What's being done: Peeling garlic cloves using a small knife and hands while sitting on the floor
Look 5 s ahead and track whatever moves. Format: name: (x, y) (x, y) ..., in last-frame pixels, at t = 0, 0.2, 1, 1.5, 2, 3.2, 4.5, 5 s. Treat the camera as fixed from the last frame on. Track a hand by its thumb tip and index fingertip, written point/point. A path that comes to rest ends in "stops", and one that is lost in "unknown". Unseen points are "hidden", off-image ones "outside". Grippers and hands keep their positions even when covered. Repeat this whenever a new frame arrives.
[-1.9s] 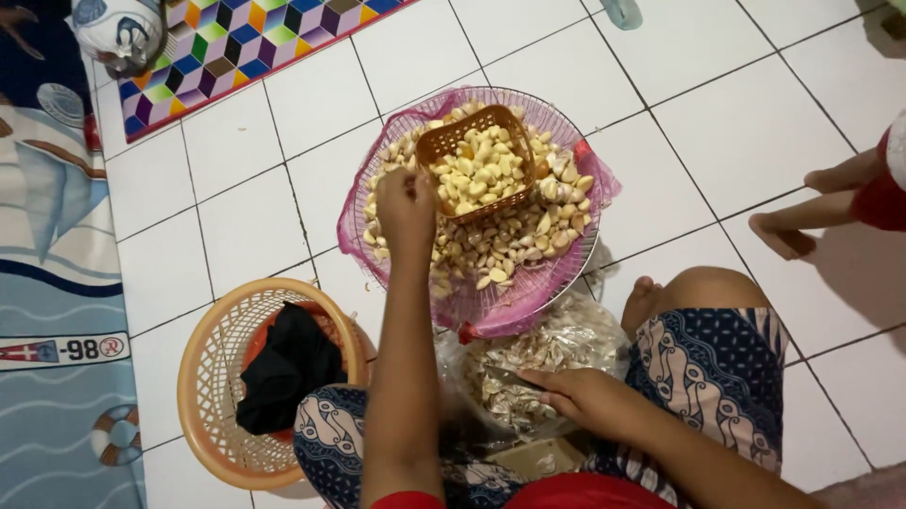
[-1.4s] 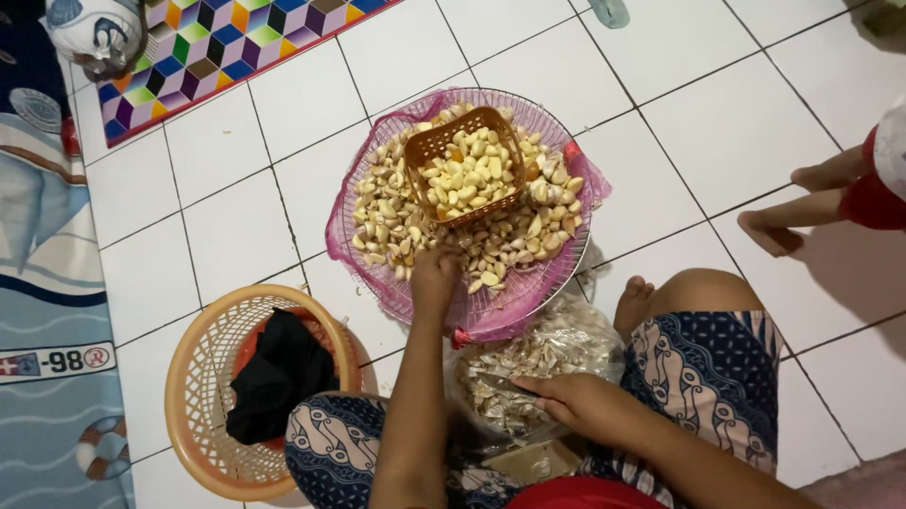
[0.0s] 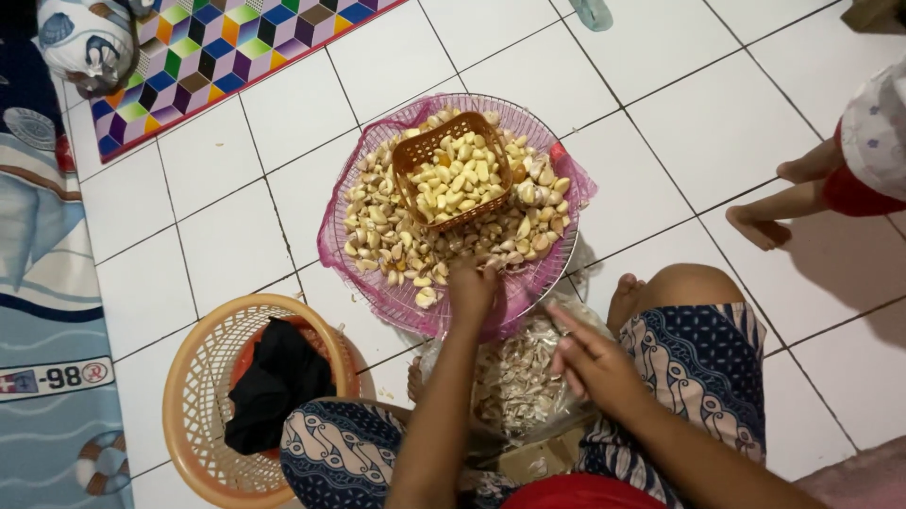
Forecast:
small knife: (555, 324) (560, 323) (527, 330) (544, 335) (505, 394) (518, 337) (509, 353) (512, 345)
plump garlic clove: hidden (515, 286) (524, 356) (473, 339) hidden hidden hidden hidden
long garlic clove: hidden hidden hidden hidden hidden (508, 341) (500, 361) (511, 365)
left hand: (493, 265)/(490, 259) (512, 294)/(522, 278) (507, 340)/(522, 347) (489, 344)/(486, 325) (422, 297)/(414, 296) (513, 353)/(510, 337) (517, 371)/(506, 350) (521, 385)/(508, 365)
right hand: (560, 340)/(552, 302) (569, 337)/(560, 289) (557, 353)/(537, 329) (559, 346)/(541, 319) (529, 406)/(506, 385) (550, 363)/(526, 330) (537, 373)/(515, 336) (546, 364)/(523, 340)

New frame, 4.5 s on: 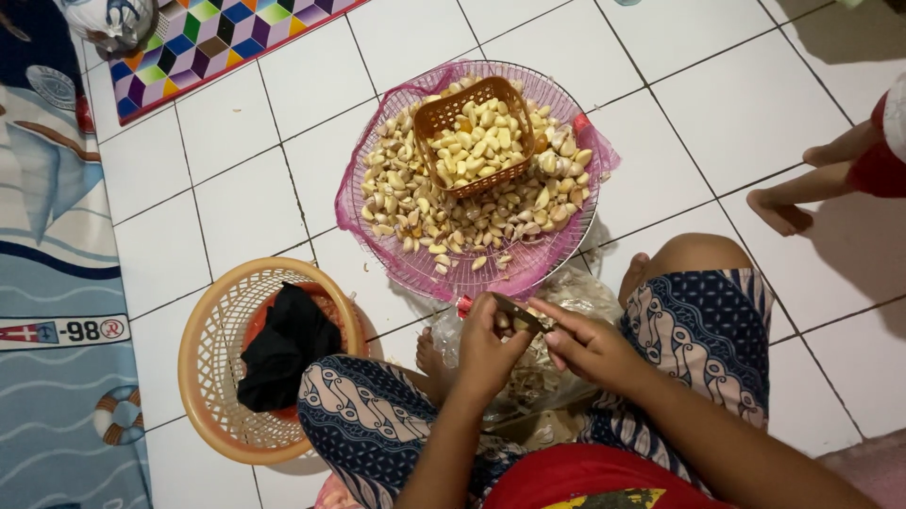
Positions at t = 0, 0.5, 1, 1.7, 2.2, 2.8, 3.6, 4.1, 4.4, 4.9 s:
small knife: (525, 315) (528, 309) (566, 294) (515, 351) (511, 351) (524, 307) (541, 295) (540, 290) (555, 307) (526, 353)
long garlic clove: (515, 324) (527, 327) (484, 300) hidden hidden hidden hidden hidden hidden hidden
pale garlic clove: hidden hidden hidden hidden hidden (506, 268) (529, 318) (534, 309) (491, 302) hidden
left hand: (531, 334)/(522, 314) (536, 346)/(523, 327) (475, 273)/(481, 267) (435, 248)/(433, 246) (411, 225)/(419, 228) (495, 266)/(499, 257) (533, 322)/(533, 310) (521, 316)/(532, 303) (474, 284)/(490, 275) (475, 270)/(468, 265)
right hand: (552, 335)/(531, 299) (561, 329)/(539, 305) (578, 310)/(561, 279) (540, 365)/(516, 340) (540, 368)/(511, 340) (549, 327)/(538, 278) (570, 320)/(549, 294) (570, 315)/(552, 287) (573, 320)/(555, 291) (550, 367)/(519, 343)

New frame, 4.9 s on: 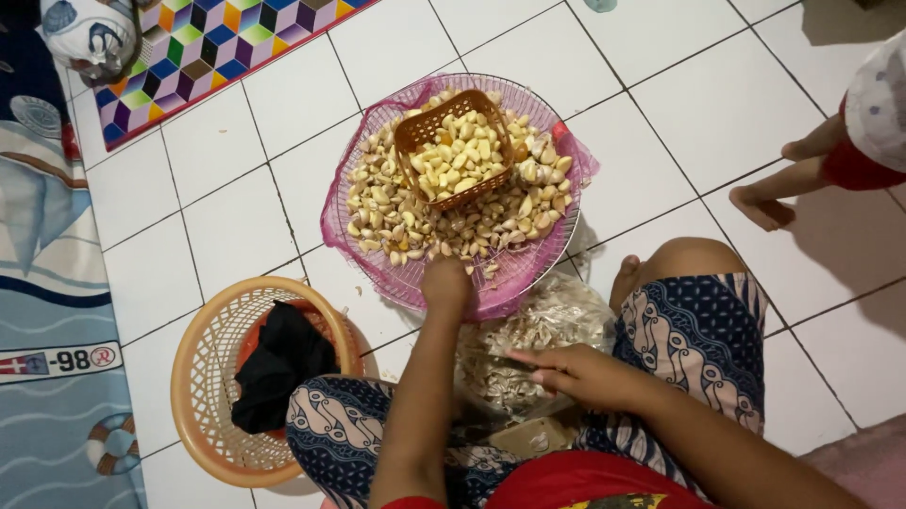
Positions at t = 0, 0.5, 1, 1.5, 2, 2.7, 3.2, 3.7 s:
small knife: (515, 363) (525, 302) (536, 296) (539, 300) (541, 305) (518, 316) (518, 310) (514, 320)
small garlic clove: hidden hidden hidden (512, 306) (523, 328) (517, 323) (512, 319) (494, 330)
left hand: (465, 281)/(458, 276) (523, 317)/(517, 311) (533, 320)/(528, 308) (512, 320)/(507, 300) (515, 339)/(516, 320) (522, 326)/(507, 314) (505, 325)/(505, 309) (509, 328)/(505, 314)
right hand: (540, 377)/(508, 354) (549, 327)/(534, 286) (559, 320)/(543, 293) (569, 308)/(549, 275) (562, 319)/(543, 294) (546, 339)/(524, 306) (552, 333)/(528, 306) (541, 341)/(525, 302)

